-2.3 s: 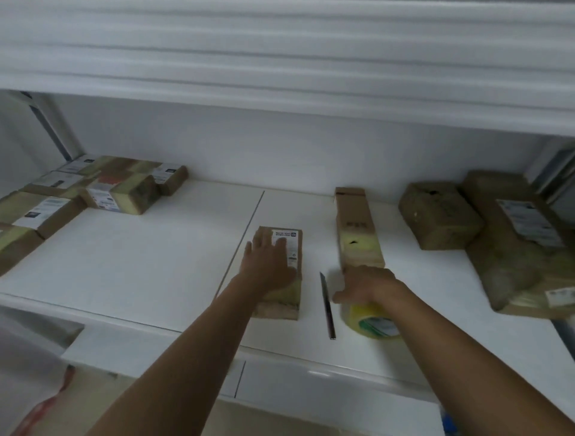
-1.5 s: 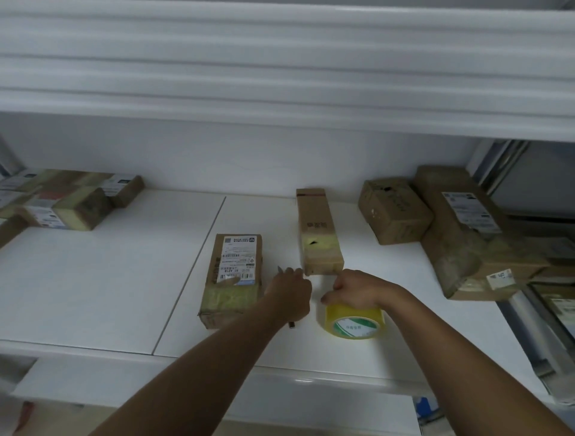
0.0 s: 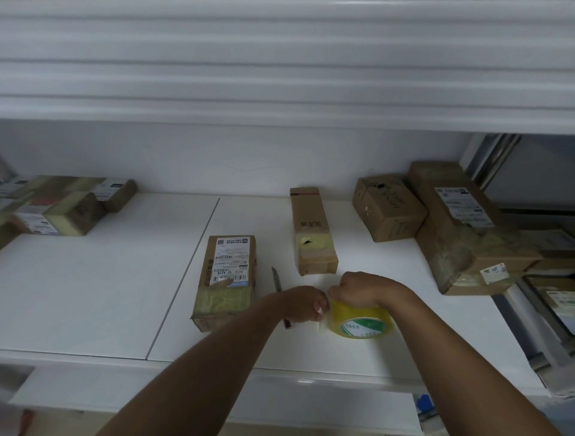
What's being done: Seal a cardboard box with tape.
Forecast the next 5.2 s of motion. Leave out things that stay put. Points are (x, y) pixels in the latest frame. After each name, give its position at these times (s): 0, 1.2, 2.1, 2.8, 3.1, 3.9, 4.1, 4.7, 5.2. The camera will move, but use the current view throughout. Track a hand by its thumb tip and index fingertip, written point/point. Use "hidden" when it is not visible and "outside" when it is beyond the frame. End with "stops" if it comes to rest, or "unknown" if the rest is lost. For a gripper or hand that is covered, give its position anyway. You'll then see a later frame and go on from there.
yellow roll of packing tape: (359, 319) (343, 291) (270, 271) (274, 291) (285, 292) (286, 305) stops
left hand: (323, 313)/(325, 306) (289, 278)/(295, 276) (210, 262)/(207, 272) (190, 278)/(186, 294) (196, 279)/(194, 289) (196, 284)/(193, 291) (196, 285)/(193, 291) (200, 289)/(190, 272) (244, 279)/(238, 256)
right hand: (328, 289)/(340, 297) (325, 274)/(338, 286) (256, 273)/(254, 248) (250, 288)/(234, 262) (262, 292)/(246, 282) (265, 310)/(249, 292) stops

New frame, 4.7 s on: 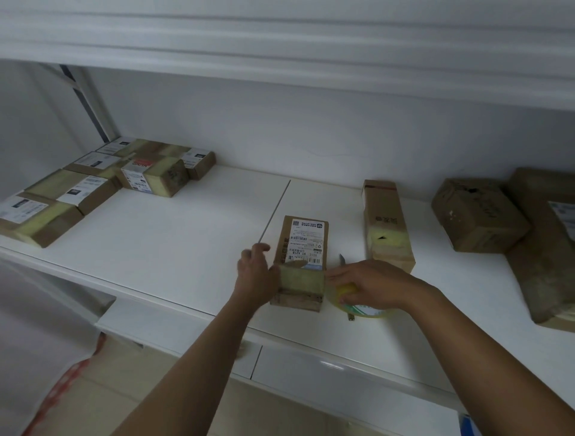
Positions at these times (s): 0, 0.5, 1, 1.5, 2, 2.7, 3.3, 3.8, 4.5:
small cardboard box with white shipping label: (301, 263) (302, 263) (287, 253) (276, 251) (262, 253) (255, 254) (276, 250) (278, 251) (269, 251)
yellow roll of packing tape: (359, 298) (358, 296) (327, 274) (314, 255) (302, 248) (268, 247) (313, 251) (317, 259) (274, 248)
left hand: (276, 264)/(268, 247) (321, 263)/(313, 240) (294, 264)/(291, 251) (276, 246)/(274, 227) (272, 267)/(270, 228) (262, 275)/(248, 235) (252, 239)/(255, 246) (269, 231)/(250, 235) (244, 234)/(253, 241)
right hand: (340, 297)/(320, 277) (338, 296)/(323, 279) (308, 278)/(296, 246) (311, 257)/(329, 245) (293, 258)/(298, 249) (266, 253)/(269, 248) (293, 264)/(298, 258) (297, 268)/(303, 264) (270, 252)/(274, 255)

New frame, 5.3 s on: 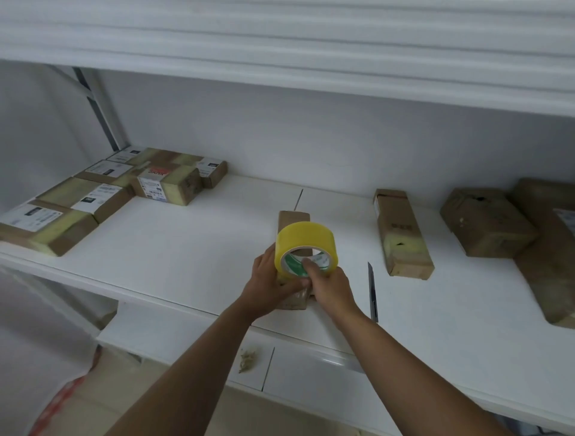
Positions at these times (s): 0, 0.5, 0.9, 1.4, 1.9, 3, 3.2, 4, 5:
small cardboard box with white shipping label: (293, 260) (290, 261) (289, 261) (288, 261) (290, 261) (338, 273) (329, 268) (310, 270) (308, 268)
yellow roll of packing tape: (306, 251) (301, 253) (306, 249) (321, 250) (326, 252) (376, 269) (363, 266) (343, 264) (372, 264)
left hand: (312, 279)/(295, 247) (301, 280)/(288, 250) (304, 283)/(289, 247) (309, 285)/(292, 239) (311, 284)/(293, 240) (367, 302)/(346, 249) (358, 298)/(337, 243) (344, 298)/(323, 243) (337, 294)/(317, 248)
right hand: (306, 257)/(306, 270) (311, 256)/(313, 270) (303, 257)/(312, 248) (322, 256)/(326, 246) (313, 259)/(318, 254) (354, 278)/(355, 270) (344, 273)/(346, 264) (334, 270)/(339, 266) (365, 272)/(367, 273)

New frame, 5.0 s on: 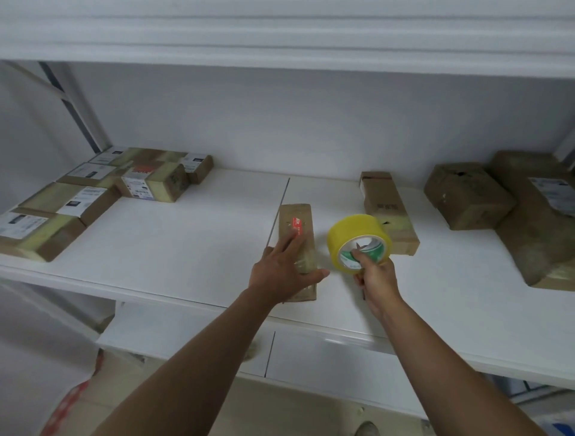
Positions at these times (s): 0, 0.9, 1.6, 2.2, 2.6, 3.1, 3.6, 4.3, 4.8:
small cardboard box with white shipping label: (297, 252) (297, 252) (275, 249) (276, 255) stops
yellow roll of packing tape: (358, 243) (357, 254) (314, 255) (293, 250) (308, 251) (306, 252) (331, 254) (323, 254) (320, 253)
left hand: (326, 274)/(305, 232) (306, 248)/(302, 231) (282, 246)/(263, 234) (269, 246)/(258, 242) (270, 249)/(269, 241) (269, 242)/(254, 240) (275, 237)/(263, 239) (277, 244)/(273, 239) (293, 253)/(289, 224)
right hand: (352, 251)/(354, 252) (354, 258)/(357, 258) (305, 259)/(311, 264) (283, 259)/(298, 257) (310, 253)/(313, 249) (297, 259)/(303, 254) (329, 258)/(336, 252) (309, 262)/(314, 260) (311, 262)/(315, 260)

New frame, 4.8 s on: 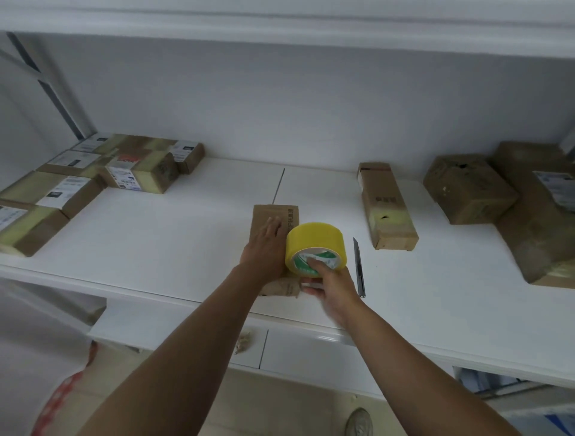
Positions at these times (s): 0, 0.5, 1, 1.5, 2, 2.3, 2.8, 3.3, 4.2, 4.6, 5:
small cardboard box with white shipping label: (274, 250) (275, 250) (276, 250) (275, 249) (276, 249) (274, 246) (272, 249) (267, 249) (257, 252) stops
yellow roll of packing tape: (315, 249) (323, 253) (329, 258) (329, 253) (341, 261) (347, 252) (328, 244) (315, 246) (288, 241) (301, 244) (306, 240)
left hand: (288, 248)/(284, 218) (291, 241)/(283, 215) (295, 236)/(280, 218) (296, 237)/(281, 215) (303, 246)/(281, 218) (296, 238)/(280, 215) (275, 229)/(267, 217) (271, 215)/(259, 217) (262, 236)/(257, 214) (265, 224)/(258, 218) (258, 221)/(253, 216)
right hand: (306, 259)/(310, 256) (324, 260)/(324, 261) (325, 267)/(328, 267) (333, 260)/(336, 258) (350, 266)/(351, 266) (355, 256)/(357, 254) (334, 243)/(322, 249) (293, 257)/(291, 252) (290, 252)/(290, 249) (280, 256)/(284, 249) (303, 252)/(306, 244)

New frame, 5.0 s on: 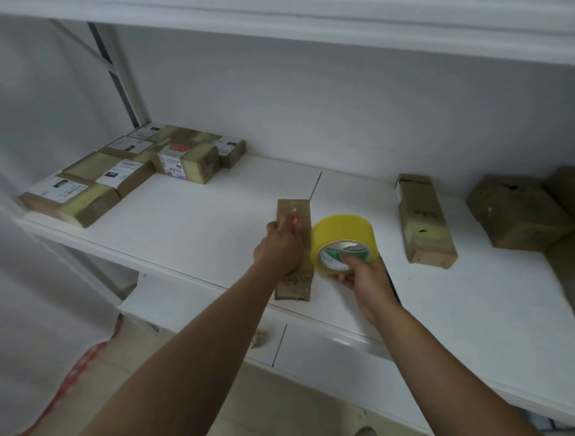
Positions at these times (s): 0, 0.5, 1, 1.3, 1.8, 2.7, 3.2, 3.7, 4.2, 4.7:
small cardboard box with white shipping label: (294, 250) (294, 249) (288, 248) (287, 248) (275, 245) (329, 259) (332, 261) (318, 258) (308, 257) (309, 257)
yellow roll of packing tape: (343, 244) (345, 258) (334, 260) (334, 258) (305, 249) (322, 260) (350, 259) (330, 257) (330, 257) (339, 258)
left hand: (297, 219)/(291, 214) (316, 229)/(299, 212) (309, 231)/(296, 213) (304, 230)/(295, 215) (279, 217)/(259, 203) (319, 262)/(309, 251) (316, 244)/(320, 237) (304, 243)/(309, 240) (295, 233)/(290, 225) (303, 239)/(298, 228)
right hand: (339, 255)/(343, 247) (334, 266)/(335, 262) (318, 269)/(318, 265) (318, 267)/(322, 263) (294, 255)/(301, 256) (326, 266)/(347, 258) (352, 261)/(364, 257) (338, 262)/(349, 258) (337, 259)/(349, 256) (341, 266)/(349, 257)

